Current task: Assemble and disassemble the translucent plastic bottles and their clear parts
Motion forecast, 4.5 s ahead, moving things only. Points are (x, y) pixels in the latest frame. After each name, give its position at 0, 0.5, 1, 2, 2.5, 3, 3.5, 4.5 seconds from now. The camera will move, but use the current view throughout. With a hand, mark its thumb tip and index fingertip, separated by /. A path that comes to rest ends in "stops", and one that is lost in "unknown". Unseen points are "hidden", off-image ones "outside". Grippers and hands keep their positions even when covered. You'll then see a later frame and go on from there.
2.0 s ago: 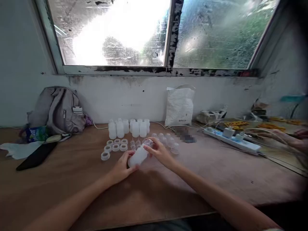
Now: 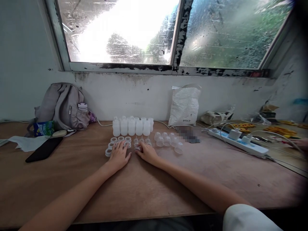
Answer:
translucent screw ring: (128, 145) (129, 147) (134, 152) stops
left hand: (130, 153)/(130, 145) (132, 150)/(130, 149) (137, 156)/(137, 151) (139, 152)/(138, 149) (139, 155)/(137, 150) (136, 150)/(135, 152) (135, 153)/(133, 149) (135, 154)/(135, 150)
right hand: (137, 151)/(138, 147) (135, 158)/(137, 155) (139, 152)/(135, 152) (137, 146)/(138, 148) (137, 147)/(138, 149) (139, 145)/(135, 145) (139, 154)/(134, 148) (139, 154)/(135, 150)

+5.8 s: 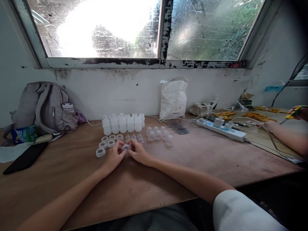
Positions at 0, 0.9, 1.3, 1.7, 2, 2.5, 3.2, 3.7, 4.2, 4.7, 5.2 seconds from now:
translucent bottle body: (130, 124) (130, 124) (130, 124) (130, 124) (130, 124) (130, 124) (130, 124) (135, 152) (130, 156) (131, 154) (132, 158)
translucent screw ring: (126, 148) (127, 152) (127, 151) (126, 150) (126, 150) (120, 149) (118, 147) (120, 146) (121, 144) (127, 145) (132, 145)
clear silicone nipple: (126, 148) (127, 155) (127, 154) (126, 150) (126, 150) (120, 149) (118, 146) (120, 144) (120, 142) (126, 143) (131, 141)
left hand: (126, 151)/(125, 147) (127, 150)/(126, 150) (127, 150)/(126, 151) (126, 152)/(125, 150) (126, 150)/(124, 148) (122, 147)/(125, 147) (119, 148)/(122, 145) (120, 144)/(122, 141) (123, 149)/(116, 135) (130, 150)/(130, 139) (127, 149)/(125, 142)
right hand: (129, 151)/(127, 147) (129, 150)/(128, 150) (129, 150)/(127, 150) (129, 152)/(126, 149) (128, 152)/(124, 148) (132, 127)/(129, 122) (132, 119)/(131, 119) (135, 144)/(135, 139) (127, 169)/(126, 155) (128, 166)/(127, 155) (130, 168)/(127, 158)

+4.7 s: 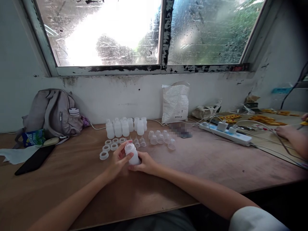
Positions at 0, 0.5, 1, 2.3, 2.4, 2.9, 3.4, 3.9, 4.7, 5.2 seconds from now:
translucent bottle body: (133, 157) (134, 161) (134, 161) (136, 152) (138, 150) (138, 157) (132, 163) (134, 167) (128, 154) (129, 155)
translucent screw ring: (129, 148) (134, 148) (133, 151) (124, 151) (125, 149) (126, 152) (121, 157) (123, 159) (124, 144) (129, 145)
clear silicone nipple: (128, 146) (133, 145) (133, 147) (120, 151) (121, 149) (122, 151) (117, 154) (118, 157) (122, 140) (129, 141)
clear dome cap: (172, 144) (172, 144) (172, 144) (172, 144) (172, 144) (172, 144) (172, 144) (172, 144) (170, 144) (163, 144)
left hand: (132, 153)/(132, 142) (130, 151)/(127, 145) (127, 149)/(126, 142) (130, 154)/(129, 144) (129, 152)/(128, 144) (128, 151)/(128, 146) (127, 153)/(126, 154) (130, 157)/(130, 157) (131, 152)/(127, 146) (134, 155)/(129, 147)
right hand: (130, 169)/(129, 158) (132, 171)/(130, 161) (132, 172)/(129, 161) (134, 159)/(136, 146) (136, 156)/(139, 147) (138, 149)/(134, 157) (132, 174)/(132, 165) (135, 180)/(132, 174) (163, 140)/(164, 141) (164, 145)/(163, 139)

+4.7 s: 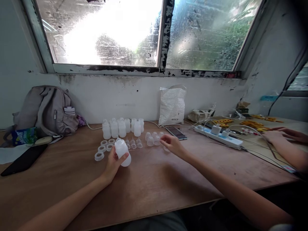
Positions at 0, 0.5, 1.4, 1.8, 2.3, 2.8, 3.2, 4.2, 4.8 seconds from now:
translucent bottle body: (124, 155) (125, 156) (127, 157) (129, 156) (122, 158) (123, 158) (123, 160) stops
translucent screw ring: (120, 144) (125, 146) (127, 146) (139, 152) (134, 156) (134, 156) (135, 158) (135, 161) (137, 157)
clear silicone nipple: (118, 141) (126, 141) (128, 142) (143, 150) (139, 156) (139, 156) (139, 158) (140, 161) (142, 156)
clear dome cap: (167, 146) (159, 146) (127, 141) (143, 150) (141, 157) (140, 156) (140, 158) (142, 161) (144, 156)
left hand: (127, 153)/(123, 147) (130, 156)/(125, 148) (132, 162)/(131, 150) (131, 164)/(129, 152) (122, 151)/(119, 146) (122, 152)/(122, 153) (122, 152)/(122, 154) (123, 153)/(123, 154) (123, 152)/(123, 151)
right hand: (160, 141)/(161, 143) (160, 147)/(160, 141) (130, 146)/(125, 137) (144, 137)/(142, 146) (138, 146)/(132, 150) (136, 150)/(132, 153) (135, 151)/(132, 154) (135, 152)/(134, 156) (139, 146)/(134, 152)

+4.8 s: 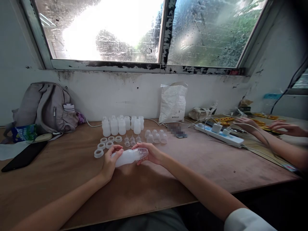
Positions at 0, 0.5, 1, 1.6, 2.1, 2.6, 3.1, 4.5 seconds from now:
translucent bottle body: (125, 158) (125, 162) (124, 163) (124, 172) (124, 171) (121, 158) (131, 173) (125, 160)
translucent screw ring: (136, 155) (137, 160) (136, 163) (137, 171) (136, 170) (133, 159) (139, 169) (137, 158)
clear silicone nipple: (141, 153) (142, 159) (141, 162) (142, 171) (141, 170) (137, 158) hidden (141, 158)
clear dome cap: (143, 153) (144, 159) (143, 162) (143, 171) (143, 170) (138, 158) hidden (142, 158)
left hand: (122, 149)/(122, 149) (123, 152)/(124, 154) (118, 153)/(121, 156) (114, 164)/(119, 165) (116, 165)/(120, 165) (113, 146)/(118, 149) (123, 183)/(128, 182) (122, 166)/(128, 156)
right hand: (139, 144)/(134, 149) (138, 145)/(136, 153) (136, 148)/(135, 156) (136, 158)/(135, 165) (137, 157)/(136, 164) (135, 149)/(134, 154) (134, 158)/(133, 166) (137, 151)/(136, 154)

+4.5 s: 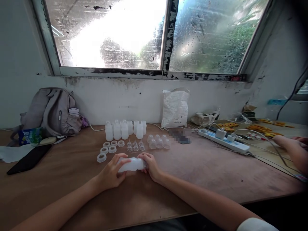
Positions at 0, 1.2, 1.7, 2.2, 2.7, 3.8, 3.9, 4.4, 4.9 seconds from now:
translucent bottle body: (128, 165) (129, 166) (129, 164) (128, 161) (126, 160) (130, 131) stops
translucent screw ring: (140, 164) (136, 153) (134, 152) (128, 149) (125, 148) (130, 123) stops
clear silicone nipple: (144, 164) (138, 148) (136, 146) (129, 144) (126, 143) hidden hidden hidden hidden
clear dome cap: (145, 164) (139, 147) (136, 145) (128, 143) (124, 143) (131, 119) stops
translucent screw ring: (113, 149) (113, 149) (113, 149) (113, 149) (113, 149) (112, 150) (112, 149) (115, 150) (121, 158)
left hand: (125, 172)/(131, 162) (126, 165)/(130, 160) (128, 167)/(128, 161) (129, 173)/(126, 164) (127, 169)/(124, 162) (114, 156)/(113, 150) (114, 156)/(114, 151) (115, 157)/(116, 152) (121, 165)/(125, 163)
right hand: (140, 156)/(139, 160) (134, 159)/(136, 151) (136, 148)/(135, 142) (128, 150)/(124, 140) (125, 151)/(122, 142) (128, 120)/(130, 116) (129, 119)/(131, 115) (129, 123)/(130, 119) (131, 124)/(131, 119)

